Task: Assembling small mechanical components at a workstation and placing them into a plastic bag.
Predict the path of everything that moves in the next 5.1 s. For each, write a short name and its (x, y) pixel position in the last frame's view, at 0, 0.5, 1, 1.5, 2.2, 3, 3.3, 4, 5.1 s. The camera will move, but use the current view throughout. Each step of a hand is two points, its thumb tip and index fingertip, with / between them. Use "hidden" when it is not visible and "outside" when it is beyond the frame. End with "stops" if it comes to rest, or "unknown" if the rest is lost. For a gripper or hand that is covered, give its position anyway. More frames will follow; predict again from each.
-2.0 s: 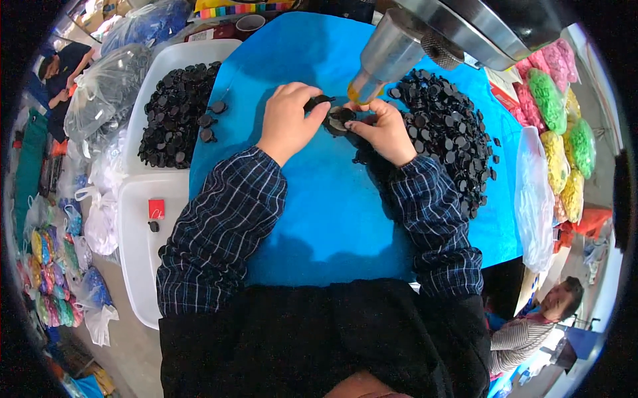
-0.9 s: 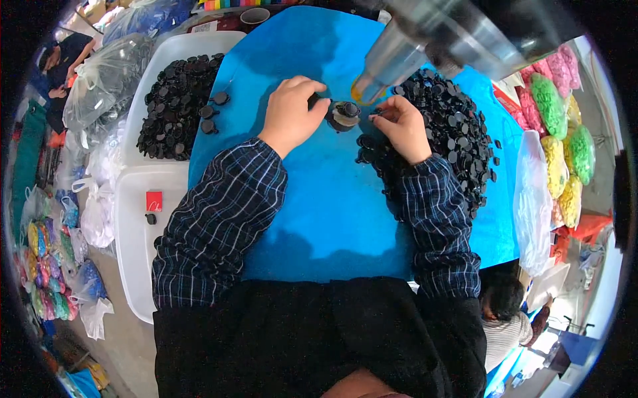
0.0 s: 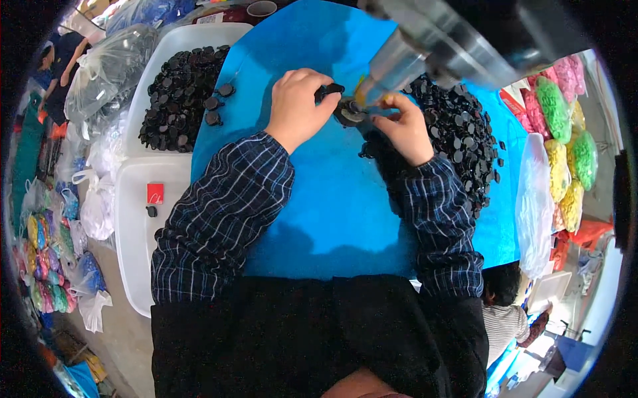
handful of black plastic discs: (328, 92) (345, 110) (331, 94) (329, 90) (334, 94) (332, 92) (332, 92) (333, 94) (329, 90)
black plastic disc: hidden hidden (375, 152) (357, 105) hidden hidden hidden hidden hidden
left hand: (333, 96)/(328, 84) (350, 110)/(348, 95) (336, 98)/(333, 85) (335, 94)/(329, 83) (343, 102)/(340, 86) (338, 97)/(333, 84) (339, 98)/(334, 82) (338, 98)/(335, 84) (332, 95)/(328, 81)
right hand: (372, 120)/(375, 105) (377, 121)/(384, 103) (378, 143)/(378, 126) (366, 118)/(371, 103) (396, 117)/(399, 112) (389, 121)/(392, 103) (384, 125)/(388, 106) (373, 132)/(380, 111) (393, 100)/(397, 87)

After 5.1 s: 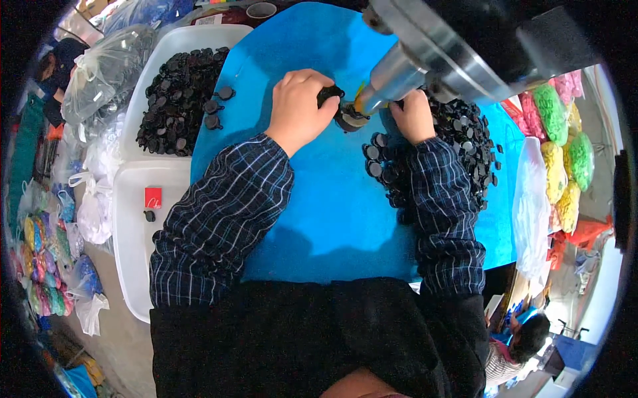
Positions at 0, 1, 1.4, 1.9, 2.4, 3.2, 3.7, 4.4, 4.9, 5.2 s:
handful of black plastic discs: (329, 95) (327, 95) (339, 98) (332, 98) (332, 98) (333, 96) (351, 110) (332, 95) stops
black plastic disc: hidden (384, 136) (365, 112) hidden hidden hidden hidden hidden hidden hidden
black plastic disc: hidden hidden hidden hidden hidden hidden hidden (380, 160) (363, 110) (357, 107)
left hand: (332, 99)/(328, 85) (336, 100)/(330, 87) (344, 105)/(342, 92) (337, 101)/(335, 90) (335, 100)/(331, 89) (335, 102)/(331, 89) (351, 113)/(349, 98) (336, 99)/(330, 86) (345, 106)/(341, 91) (339, 100)/(333, 88)
right hand: (392, 104)/(396, 91) (380, 147)/(382, 133) (376, 119)/(383, 115) (373, 151)/(378, 139) (380, 132)/(385, 112) (373, 132)/(379, 111) (371, 130)/(384, 100) (381, 172)/(384, 166) (375, 114)/(378, 103) (376, 116)/(380, 104)

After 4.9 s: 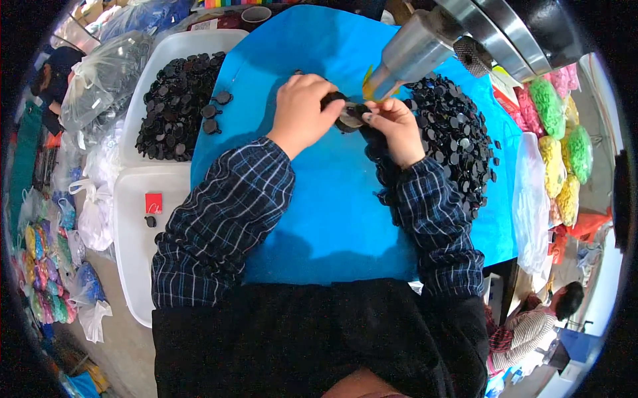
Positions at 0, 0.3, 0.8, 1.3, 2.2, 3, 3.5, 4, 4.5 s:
black plastic disc: hidden hidden hidden hidden hidden (403, 158) (352, 109) hidden hidden
black plastic disc: hidden hidden hidden hidden hidden hidden hidden (378, 127) (359, 113)
right hand: (371, 115)/(373, 103) (372, 116)/(376, 104) (380, 120)/(387, 107) (385, 138)/(389, 111) (373, 153)/(377, 128) (403, 170)/(402, 147) (362, 122)/(369, 110) (388, 128)/(393, 119) (371, 114)/(373, 106)

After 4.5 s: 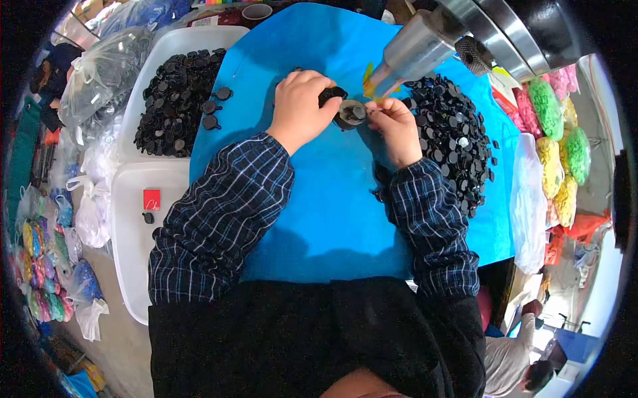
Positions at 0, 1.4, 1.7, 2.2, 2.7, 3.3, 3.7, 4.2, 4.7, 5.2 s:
handful of black plastic discs: (332, 96) (328, 95) (326, 91) (299, 106) hidden hidden hidden hidden hidden hidden
handful of black plastic discs: hidden hidden hidden hidden hidden hidden (327, 102) (329, 96) (340, 101) (326, 99)
black plastic disc: hidden (351, 109) (352, 108) (353, 107) (353, 107) (334, 95) hidden hidden hidden hidden
black plastic disc: hidden hidden hidden hidden (387, 128) (354, 108) hidden hidden hidden hidden
left hand: (336, 101)/(331, 89) (335, 100)/(330, 86) (328, 99)/(325, 72) (294, 116)/(304, 91) (297, 95)/(299, 76) (334, 102)/(328, 91) (339, 106)/(334, 94) (333, 101)/(329, 88) (345, 110)/(341, 98) (335, 103)/(332, 91)
right hand: (371, 112)/(374, 104) (357, 120)/(374, 94) (377, 160)/(391, 130) (384, 110)/(388, 101) (388, 132)/(387, 118) (360, 117)/(370, 96) (371, 130)/(376, 108) (369, 130)/(375, 107) (364, 124)/(375, 102) (395, 148)/(393, 130)

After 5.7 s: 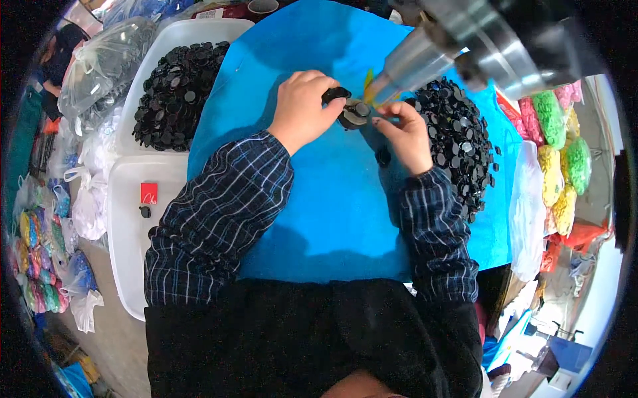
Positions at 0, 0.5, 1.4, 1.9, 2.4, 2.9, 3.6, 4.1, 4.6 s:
handful of black plastic discs: (335, 95) (349, 110) (332, 94) (329, 94) (337, 103) (334, 93) stops
black plastic disc: hidden (385, 122) (357, 108) (357, 108) hidden hidden hidden hidden hidden
black plastic disc: hidden hidden hidden hidden hidden hidden hidden (376, 128) (361, 108)
left hand: (339, 102)/(335, 88) (352, 109)/(351, 95) (335, 100)/(331, 87) (335, 100)/(330, 85) (348, 107)/(346, 90) (338, 99)/(333, 85) (343, 102)/(339, 89) (340, 100)/(337, 87) (344, 105)/(341, 90)
right hand: (376, 123)/(381, 117) (383, 131)/(390, 117) (403, 90)/(415, 83) (393, 142)/(406, 132) (382, 108)/(392, 95) (376, 114)/(374, 90) (370, 122)/(373, 99) (377, 134)/(381, 119) (368, 118)/(374, 101)

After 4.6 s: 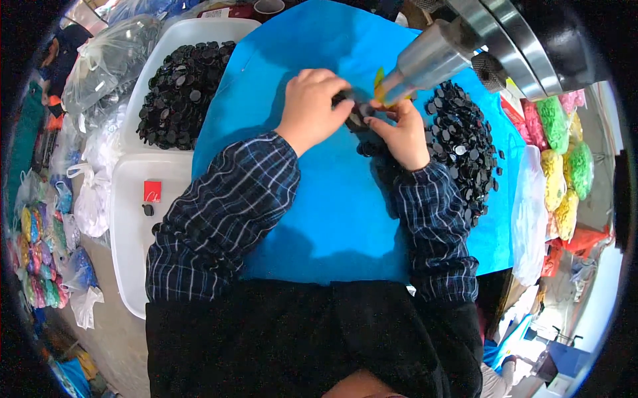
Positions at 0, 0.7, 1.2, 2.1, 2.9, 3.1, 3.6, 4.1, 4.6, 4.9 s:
handful of black plastic discs: (342, 98) (349, 103) (343, 101) (348, 102) (335, 94) (340, 100) (339, 94) (353, 104) (339, 94) (338, 95)
black plastic disc: hidden hidden hidden hidden (390, 147) (389, 130) hidden hidden hidden hidden
right hand: (374, 121)/(380, 104) (384, 122)/(390, 108) (386, 153)/(392, 132) (396, 133)/(400, 120) (387, 155)/(389, 139) (393, 136)/(396, 126) (384, 140)/(389, 129) (374, 126)/(385, 109) (417, 118)/(424, 105) (394, 139)/(401, 124)

